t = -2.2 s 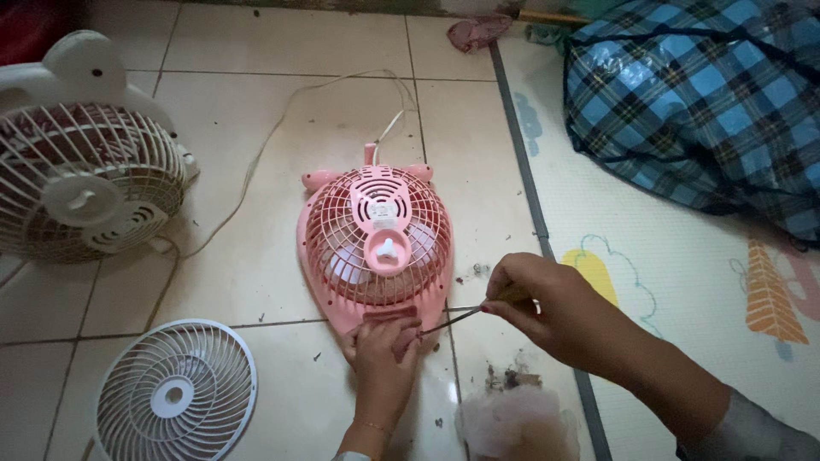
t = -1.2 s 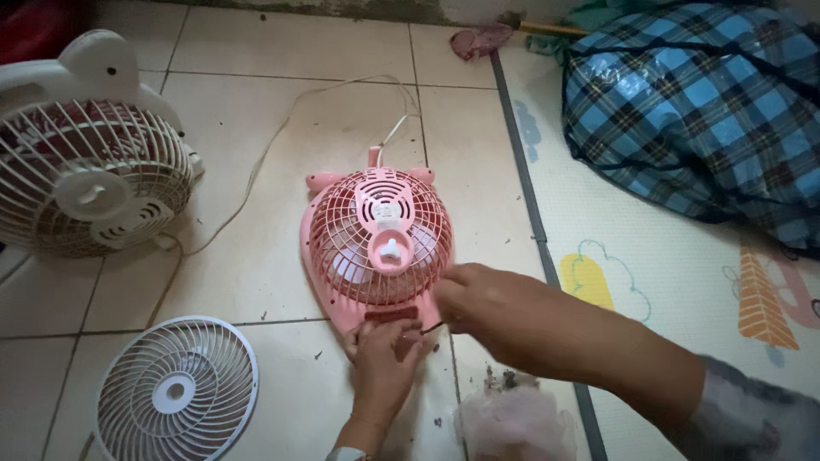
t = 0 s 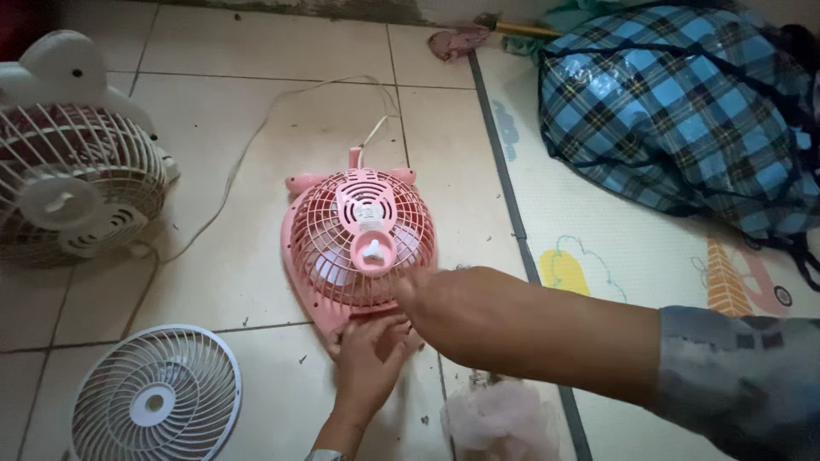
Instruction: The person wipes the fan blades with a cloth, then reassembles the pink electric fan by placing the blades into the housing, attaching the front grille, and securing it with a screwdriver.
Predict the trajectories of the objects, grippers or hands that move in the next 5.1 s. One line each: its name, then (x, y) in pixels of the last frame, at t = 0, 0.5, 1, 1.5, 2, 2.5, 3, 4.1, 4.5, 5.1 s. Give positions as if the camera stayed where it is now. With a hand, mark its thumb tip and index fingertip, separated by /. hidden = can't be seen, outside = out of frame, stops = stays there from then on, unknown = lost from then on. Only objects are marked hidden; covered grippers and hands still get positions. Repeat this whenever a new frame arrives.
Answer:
yellow-handled screwdriver: (415, 314) (409, 320) (406, 321) (405, 319) (411, 314) (406, 315) (403, 315) (404, 305) (404, 282) (399, 303)
left hand: (406, 341)/(404, 317) (417, 320)/(414, 317) (416, 318)/(416, 308) (411, 324)/(412, 316) (411, 316)/(411, 306) (416, 321)/(418, 316) (397, 322)/(402, 305) (403, 315)/(403, 304) (411, 315)/(409, 304) (340, 329)/(342, 312)
right hand: (428, 324)/(408, 294) (429, 328)/(400, 297) (437, 319)/(418, 301) (436, 324)/(422, 309) (435, 314)/(423, 291) (434, 323)/(425, 306) (421, 310)/(403, 300) (414, 312)/(406, 292) (415, 302)/(412, 295) (400, 288)/(408, 282)

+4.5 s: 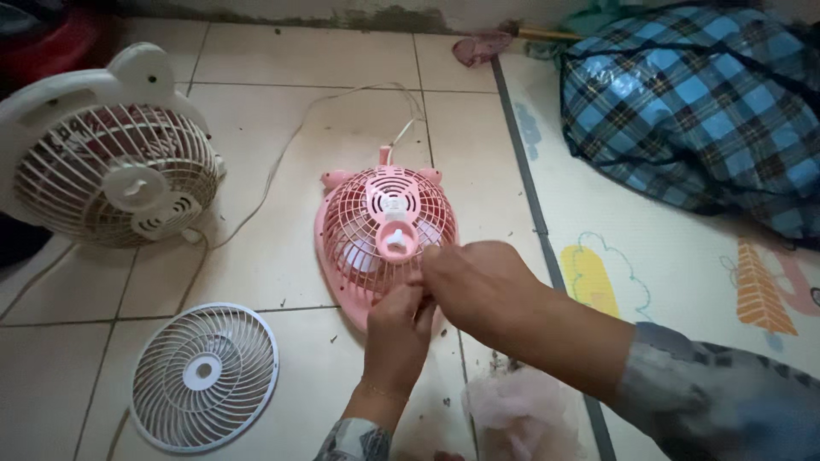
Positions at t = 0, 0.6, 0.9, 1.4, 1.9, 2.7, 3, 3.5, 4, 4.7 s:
yellow-handled screwdriver: (429, 266) (424, 284) (413, 257) (397, 248) (394, 312) (399, 308) (404, 311) (405, 314) (406, 270) (409, 278)
left hand: (435, 298)/(433, 288) (368, 311)/(369, 296) (340, 337)/(336, 323) (335, 349)/(334, 339) (365, 323)/(365, 311) (367, 330)/(359, 317) (378, 331)/(370, 317) (376, 335)/(370, 319) (373, 329)/(370, 315) (377, 328)/(382, 303)
right hand: (440, 284)/(437, 278) (426, 270)/(433, 265) (400, 254)/(412, 244) (398, 261)/(388, 257) (373, 332)/(374, 322) (385, 324)/(389, 322) (384, 337)/(399, 320) (390, 329)/(387, 329) (384, 278)/(389, 281) (388, 275)/(411, 276)

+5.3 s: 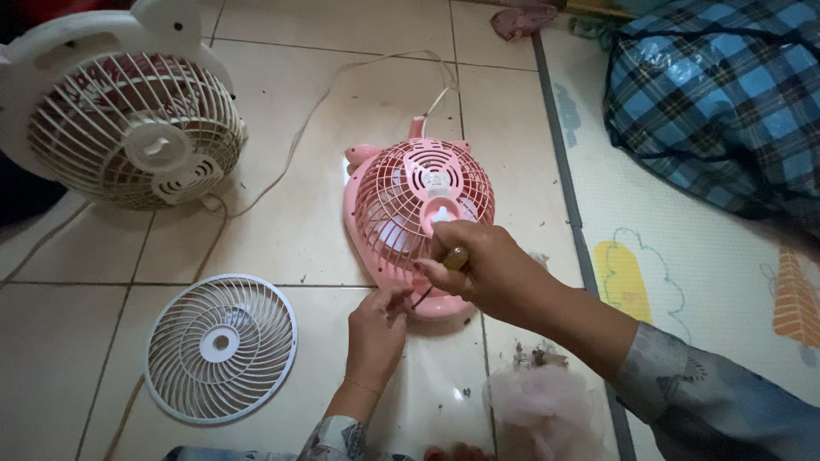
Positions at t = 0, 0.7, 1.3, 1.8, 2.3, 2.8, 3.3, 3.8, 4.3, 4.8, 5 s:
yellow-handled screwdriver: (445, 270) (424, 274) (423, 281) (428, 278) (413, 288) (410, 288) (409, 289) (420, 281) stops
left hand: (403, 312)/(408, 289) (425, 282)/(427, 276) (423, 284)/(423, 274) (431, 286)/(431, 280) (420, 289)/(414, 290) (414, 287)/(415, 283) (418, 284)/(412, 284) (423, 283)/(420, 275) stops
right hand: (420, 267)/(445, 268) (406, 302)/(380, 261) (425, 286)/(413, 266) (442, 280)/(433, 261) (436, 303)/(420, 287) (415, 289)/(406, 273) (421, 293)/(394, 267) (434, 286)/(417, 261) (425, 282)/(426, 262) (430, 271)/(435, 260) (428, 287)/(405, 262)

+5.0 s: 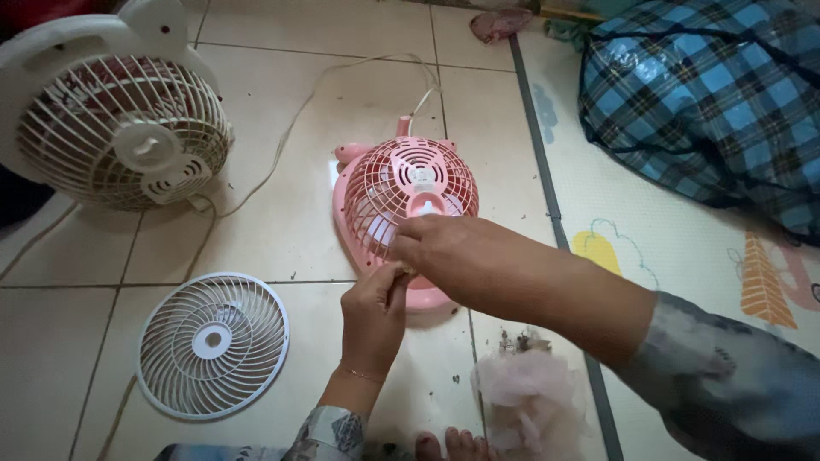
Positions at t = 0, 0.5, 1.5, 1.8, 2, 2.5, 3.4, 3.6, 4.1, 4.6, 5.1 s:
yellow-handled screwdriver: (405, 268) (401, 268) (440, 205) (450, 197) (463, 190) (485, 183) (587, 205) (581, 203) (567, 212) (551, 213) (570, 230)
left hand: (408, 274)/(407, 266) (406, 276)/(406, 271) (378, 281)/(368, 282) (379, 278)/(368, 282) (371, 270)/(355, 273) (364, 282)/(328, 247) (529, 177)/(526, 161) (543, 193)/(539, 182) (521, 217)/(523, 219) (526, 218)/(528, 216) (538, 217)/(537, 204)
right hand: (413, 274)/(390, 251) (414, 272)/(406, 252) (425, 194)/(444, 211) (436, 178)/(450, 200) (454, 159)/(452, 182) (455, 160)/(459, 159) (548, 190)/(546, 194) (559, 208)/(560, 211) (552, 218)/(552, 222) (535, 217)/(541, 222) (541, 217)/(541, 227)

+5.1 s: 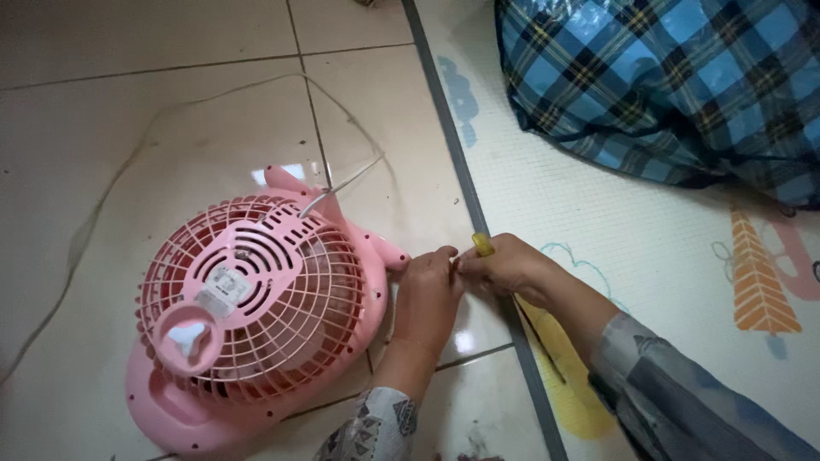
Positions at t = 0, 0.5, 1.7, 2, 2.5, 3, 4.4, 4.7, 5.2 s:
yellow-handled screwdriver: (502, 278) (503, 288) (388, 331) (381, 328) (407, 273) (407, 322) (327, 331) (335, 345) (322, 351)
left hand: (456, 272)/(453, 254) (451, 287)/(437, 259) (300, 350)/(278, 312) (299, 350)/(278, 313) (300, 350)/(284, 314) (303, 352)/(306, 332) (336, 344)/(333, 340) (341, 347)/(336, 346) (345, 345)/(334, 344)
right hand: (463, 265)/(466, 278) (456, 276)/(458, 285) (353, 347)/(358, 346) (352, 350)/(360, 346) (386, 280)/(386, 305) (390, 323)/(393, 318) (320, 350)/(347, 330) (354, 361)/(345, 337) (329, 396)/(306, 380)

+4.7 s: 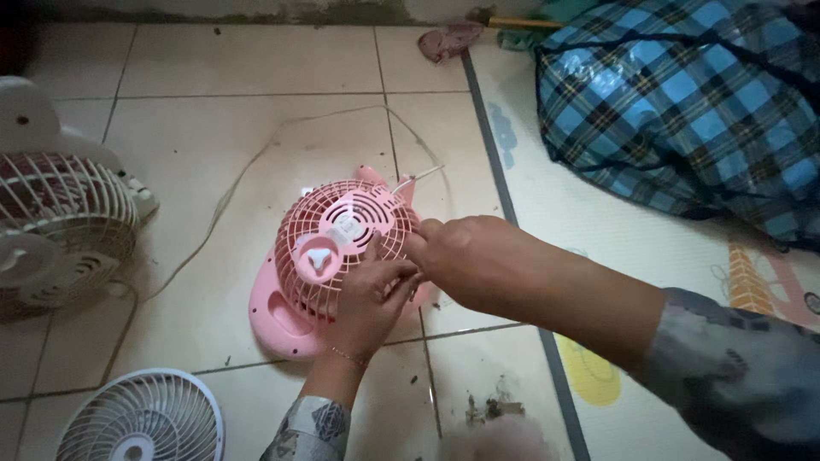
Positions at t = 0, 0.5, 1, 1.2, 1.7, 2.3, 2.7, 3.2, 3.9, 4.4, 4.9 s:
yellow-handled screwdriver: (419, 268) (411, 269) (413, 271) (416, 270) (419, 261) (420, 227) (335, 278) (261, 358) (242, 357) (355, 349) (385, 353)
left hand: (418, 277)/(415, 275) (417, 281)/(410, 279) (416, 278)/(411, 273) (417, 279)/(415, 270) (420, 274)/(416, 267) (379, 267)/(382, 249) (284, 295)/(289, 275) (208, 347)/(209, 333) (219, 357)/(223, 342) (289, 341)/(287, 323) (333, 351)/(330, 337)
right hand: (437, 270)/(430, 256) (427, 277)/(413, 268) (420, 265)/(412, 250) (431, 262)/(426, 245) (450, 263)/(428, 244) (409, 222)/(415, 220) (307, 277)/(317, 274) (248, 379)/(259, 373) (240, 363)/(254, 361) (319, 350)/(330, 345) (374, 357)/(369, 343)

